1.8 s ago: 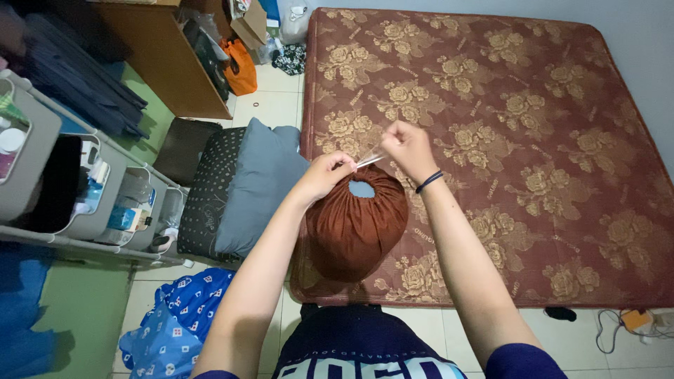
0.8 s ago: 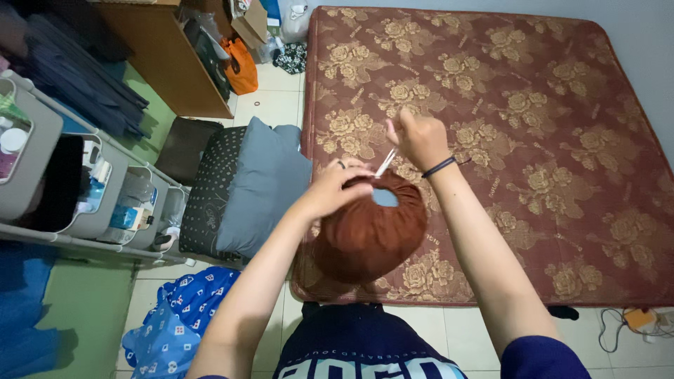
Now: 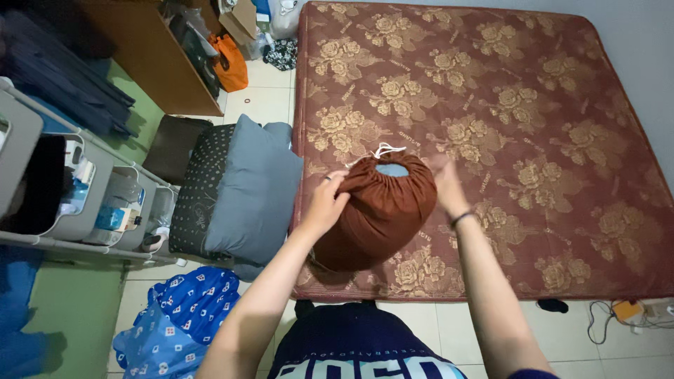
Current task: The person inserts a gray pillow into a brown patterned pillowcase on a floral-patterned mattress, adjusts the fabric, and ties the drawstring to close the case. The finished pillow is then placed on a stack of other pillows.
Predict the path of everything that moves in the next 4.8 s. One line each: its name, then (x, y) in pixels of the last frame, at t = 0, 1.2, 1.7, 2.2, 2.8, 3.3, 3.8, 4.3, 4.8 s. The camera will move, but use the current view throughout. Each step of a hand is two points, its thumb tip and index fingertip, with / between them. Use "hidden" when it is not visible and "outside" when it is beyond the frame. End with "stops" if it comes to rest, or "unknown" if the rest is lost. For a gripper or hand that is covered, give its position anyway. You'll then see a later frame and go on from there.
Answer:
brown bolster pillow with drawstring case: (374, 214) (382, 133) (381, 157) (334, 184) (277, 198) (214, 205) (196, 204) (196, 187) (201, 168)
left hand: (345, 193)/(345, 175) (329, 238)/(305, 206) (316, 214)/(311, 199) (288, 233)/(278, 213) (239, 253)/(228, 238) (180, 261)/(167, 245) (166, 259)/(154, 247) (168, 236)/(160, 226) (185, 212)/(181, 209)
right hand: (425, 166)/(430, 162) (399, 175)/(392, 167) (442, 154)/(422, 145) (393, 162)/(369, 153) (334, 163)/(311, 158) (279, 171)/(257, 168) (260, 167)/(242, 169) (245, 158)/(236, 160) (239, 136)/(235, 144)

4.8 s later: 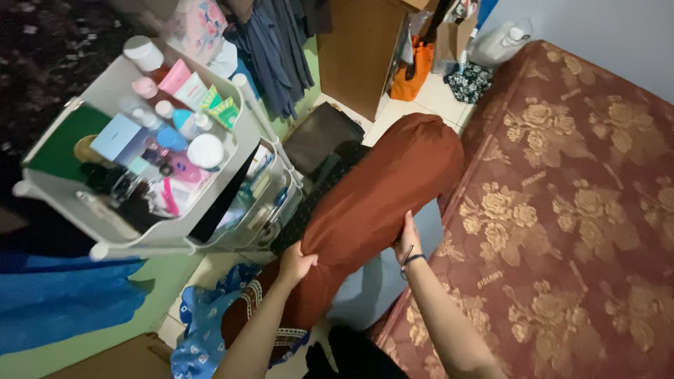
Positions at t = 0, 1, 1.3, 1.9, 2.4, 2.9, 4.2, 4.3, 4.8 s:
brown bolster pillow with drawstring case: (353, 221) (321, 199) (319, 198) (312, 202) (312, 202) (312, 202) (312, 202) (312, 202) hidden
left hand: (314, 257)/(309, 247) (316, 252)/(308, 238) (318, 251)/(310, 238) (319, 260)/(317, 250) (319, 266)/(320, 257) (362, 278)/(366, 270) outside outside outside
right hand: (410, 211)/(395, 209) (358, 225)/(369, 216) (366, 230)/(376, 218) (374, 265)/(385, 250) (366, 290)/(381, 274) (399, 331)/(417, 318) outside outside outside

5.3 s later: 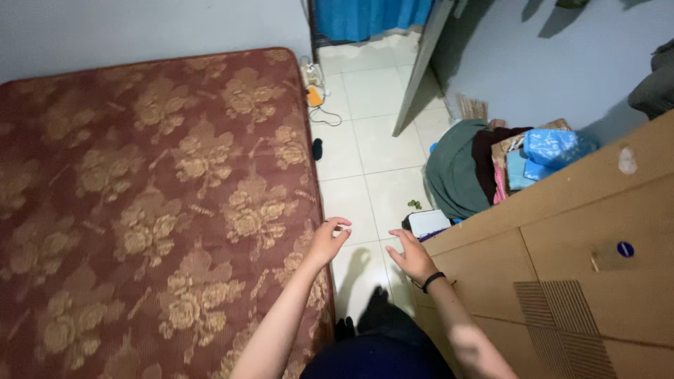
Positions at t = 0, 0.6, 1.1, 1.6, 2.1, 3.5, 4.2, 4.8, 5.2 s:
folded blue floral cloth: (551, 151) (551, 151) (551, 151) (551, 151) (551, 151) (551, 151) (551, 151) (554, 278) (548, 273)
left hand: (349, 231)/(348, 225) (367, 151)/(367, 147) (380, 101)/(382, 96) (396, 63)/(399, 60) (450, 17)/(453, 16) (518, 95)/(522, 98) (520, 205)/(519, 210) (562, 234)/(554, 238) (558, 231)/(558, 234)
right hand: (388, 249)/(391, 234) (404, 168)/(407, 158) (408, 121)/(413, 112) (422, 94)/(430, 88) (473, 57)/(484, 48) (498, 122)/(514, 126) (494, 202)/(509, 213) (522, 227)/(536, 240) (510, 224)/(523, 236)

